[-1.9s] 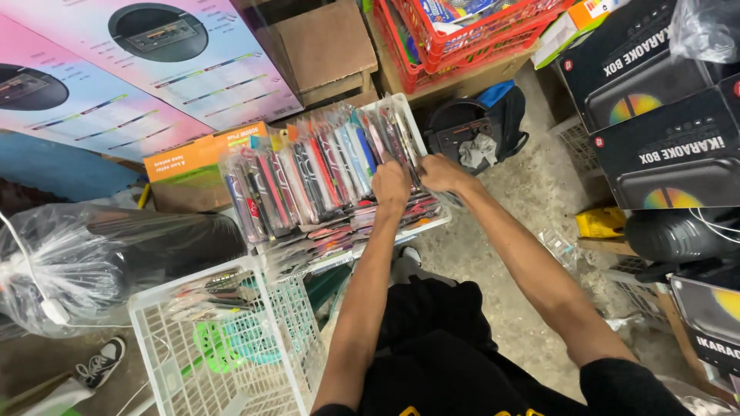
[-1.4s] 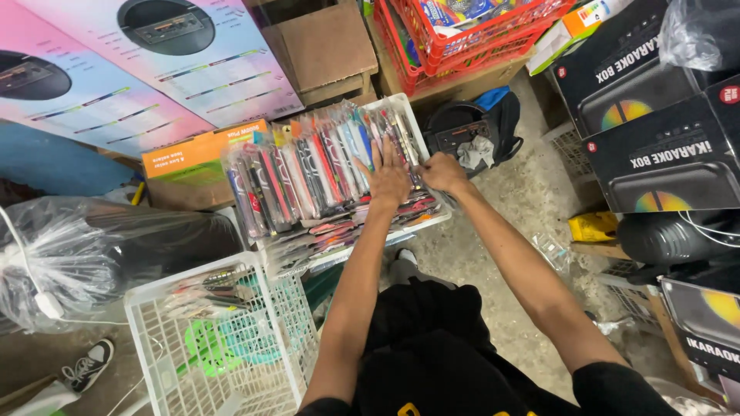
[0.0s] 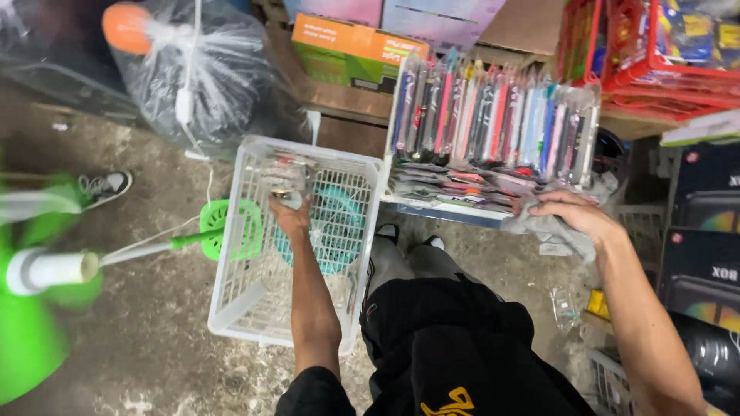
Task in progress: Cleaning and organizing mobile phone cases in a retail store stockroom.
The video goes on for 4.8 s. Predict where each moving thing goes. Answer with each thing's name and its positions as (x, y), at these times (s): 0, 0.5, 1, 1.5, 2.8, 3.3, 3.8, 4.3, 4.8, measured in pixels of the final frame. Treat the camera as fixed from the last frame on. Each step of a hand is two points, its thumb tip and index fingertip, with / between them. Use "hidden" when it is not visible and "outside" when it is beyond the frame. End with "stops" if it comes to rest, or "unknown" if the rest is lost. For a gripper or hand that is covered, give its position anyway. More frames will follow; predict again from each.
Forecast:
gray cleaning cloth: (553, 229) (544, 213) (588, 179) (591, 223) (562, 198) (534, 208) (586, 165) (588, 145) (560, 124)
bagged clear phone case with gold trim: (287, 191) (288, 189) (325, 189) (512, 155) (557, 148) (545, 154) (546, 187) (542, 199) (527, 208)
left hand: (313, 195)/(268, 192) (307, 196)/(271, 195) (297, 193)/(310, 167) (483, 136)/(526, 137) (530, 131)/(581, 146) (510, 135)/(563, 157) (526, 173)/(546, 168) (529, 148)/(552, 141) (513, 157)/(543, 163)
right hand: (535, 213)/(529, 208) (579, 208)/(568, 202) (637, 169)/(605, 156) (630, 217)/(608, 203) (524, 217)/(532, 198) (523, 242)/(521, 212) (564, 182)/(577, 145) (566, 159)/(580, 120) (560, 165)/(568, 154)

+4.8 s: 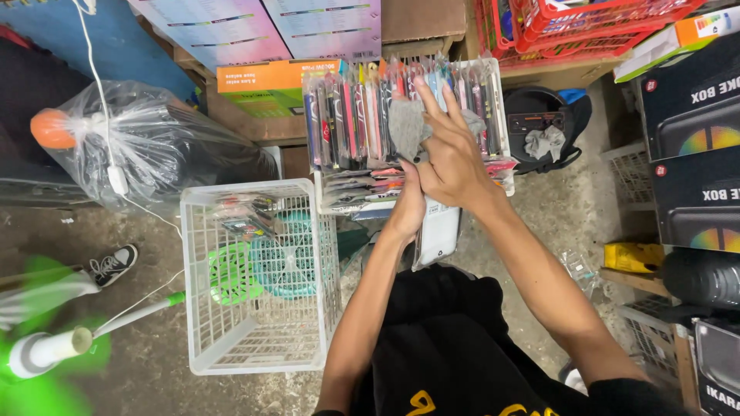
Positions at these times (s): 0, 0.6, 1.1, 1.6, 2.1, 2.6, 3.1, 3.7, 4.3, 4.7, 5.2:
gray cleaning cloth: (412, 127) (416, 134) (445, 126) (434, 154) (417, 225) (474, 212) (427, 221) (477, 189) (507, 151) (468, 179) (438, 192)
bagged clear phone case with gold trim: (437, 202) (429, 205) (432, 198) (422, 192) (408, 169) (433, 136) (410, 142) (402, 142) (416, 140) (419, 144) (418, 131)
left hand: (404, 161)/(444, 155) (433, 188)/(434, 163) (422, 167)/(434, 148) (397, 152)/(411, 143) (375, 141)/(403, 133) (370, 137)/(394, 113) (371, 147)/(418, 122) (362, 147)/(416, 121) (390, 137)/(439, 123) (394, 137)/(445, 127) (384, 132)/(446, 116)
right hand: (424, 164)/(432, 150) (440, 161)/(444, 154) (469, 156)/(481, 157) (451, 198)/(439, 185) (431, 253)/(428, 245) (452, 197)/(459, 174) (441, 198)/(432, 181) (488, 187)/(500, 203) (493, 184)/(494, 176) (446, 195)/(449, 165) (412, 230)/(412, 209)

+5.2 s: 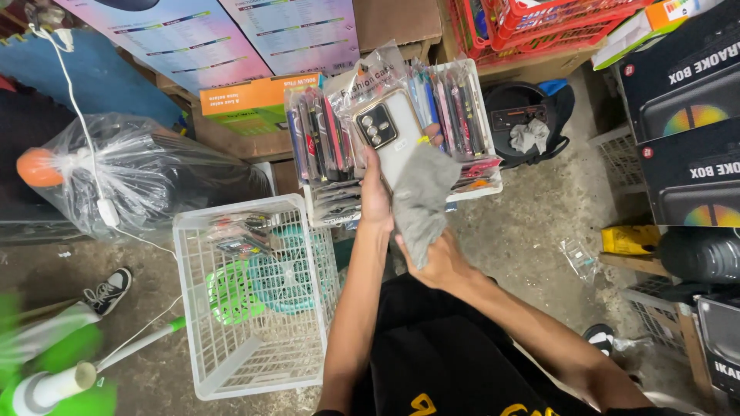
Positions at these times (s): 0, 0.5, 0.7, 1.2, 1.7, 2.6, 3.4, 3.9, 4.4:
gray cleaning cloth: (422, 199) (416, 208) (416, 214) (415, 139) (390, 150) (418, 119) (412, 220) (418, 238) (438, 230)
bagged clear phone case with gold trim: (395, 141) (401, 147) (406, 150) (425, 181) (422, 197) (413, 200) (387, 181) (393, 178) (412, 155)
left hand: (361, 146)/(421, 124) (348, 160)/(423, 135) (356, 161)/(430, 145) (396, 179)/(421, 163) (376, 165)/(408, 145) (375, 164)/(410, 151) (334, 150)/(395, 128) (338, 146)/(397, 126) (397, 155)/(397, 137)
right hand: (399, 238)/(397, 218) (409, 228)/(408, 212) (411, 226)/(413, 207) (404, 166)/(404, 148) (392, 173)/(390, 154) (422, 146)/(424, 137) (428, 241)/(425, 223) (432, 266)/(441, 248) (438, 205)/(438, 188)

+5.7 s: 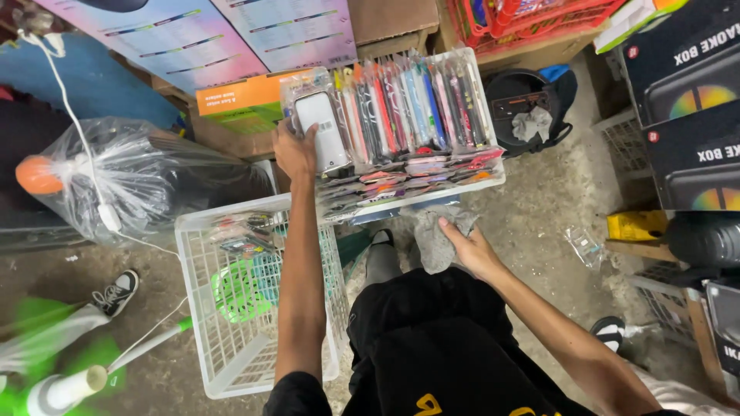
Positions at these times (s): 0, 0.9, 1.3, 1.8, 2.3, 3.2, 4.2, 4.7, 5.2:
gray cleaning cloth: (439, 237) (397, 250) (407, 249) (404, 251) (403, 221) (452, 183) (415, 196) (413, 224) (407, 186)
bagged teal printed phone case: hidden (233, 249) (238, 243) (229, 246) (270, 230) (410, 149) (400, 140) (422, 146) (431, 154)
left hand: (315, 127)/(289, 122) (258, 247)/(211, 259) (260, 241)/(222, 250) (245, 244)/(212, 259) (227, 243)/(262, 203) (385, 134)/(429, 121) (375, 135)/(415, 121) (381, 147)/(438, 135) (397, 176)/(422, 163)
right hand: (442, 221)/(434, 215) (396, 254)/(397, 236) (413, 251)/(412, 242) (411, 245)/(408, 246) (420, 208)/(407, 210) (438, 198)/(442, 182) (402, 232)/(405, 208) (410, 234)/(411, 207) (403, 190)/(410, 165)

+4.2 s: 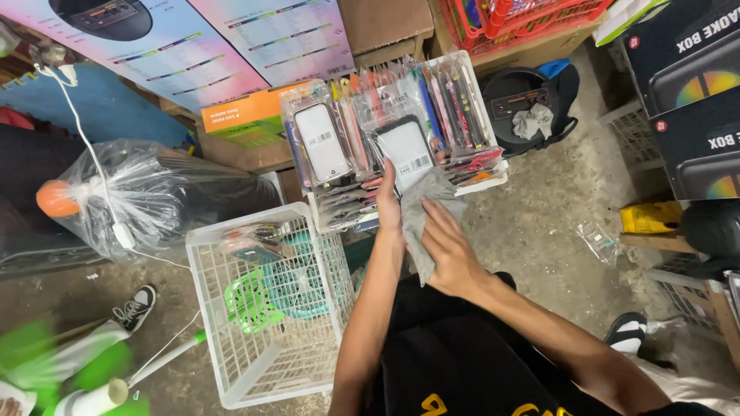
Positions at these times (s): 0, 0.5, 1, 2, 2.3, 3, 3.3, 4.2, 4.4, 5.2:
gray cleaning cloth: (427, 217) (427, 247) (419, 210) (390, 193) (391, 186) (377, 178) (382, 172) (415, 142) (418, 152) (423, 238)
bagged teal printed phone case: (409, 162) (432, 168) (442, 172) (428, 190) (430, 200) (428, 206) (426, 204) (415, 191) (415, 190) (402, 179)
left hand: (384, 159)/(424, 142) (391, 171)/(447, 156) (409, 195)/(433, 182) (376, 176)/(402, 153) (408, 182)/(409, 158) (397, 184)/(406, 164) (396, 182)/(405, 165) (364, 145)/(408, 139) (366, 144)/(398, 139) (351, 137)/(392, 126)
right hand: (416, 254)/(418, 230) (424, 256)/(424, 230) (415, 214)/(421, 190) (388, 199)/(392, 171) (388, 195)/(392, 164) (376, 187)/(377, 160) (382, 181)/(384, 156) (423, 152)/(421, 130) (431, 167)/(423, 149) (440, 251)/(431, 231)

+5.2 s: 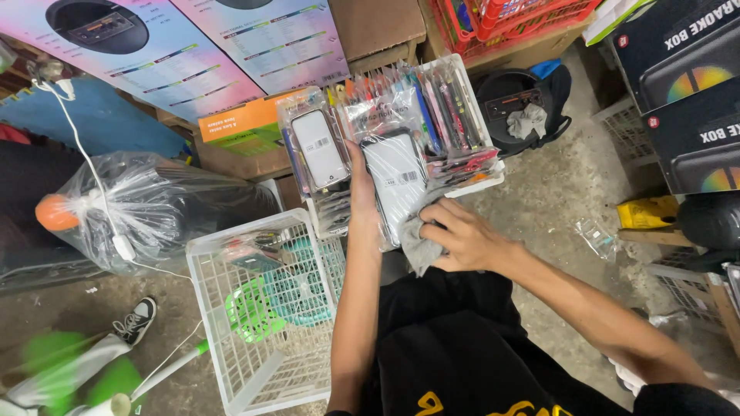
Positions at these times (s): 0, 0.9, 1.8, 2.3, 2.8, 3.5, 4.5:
gray cleaning cloth: (421, 240) (406, 246) (442, 183) (430, 201) (416, 230) (411, 223) (382, 173)
bagged teal printed phone case: (398, 183) (389, 162) (390, 166) (394, 168) (405, 161) (409, 161) (406, 178)
left hand: (347, 142)/(387, 131) (362, 162)/(377, 131) (350, 163)/(393, 136) (359, 165)/(402, 136) (372, 163)/(417, 139) (374, 164)/(421, 143) (362, 158)/(385, 140)
right hand: (438, 253)/(428, 232) (418, 209)/(407, 192) (435, 177)/(438, 169) (434, 211)/(436, 187) (423, 236)/(421, 214) (427, 234)/(410, 219) (397, 178)/(383, 156)

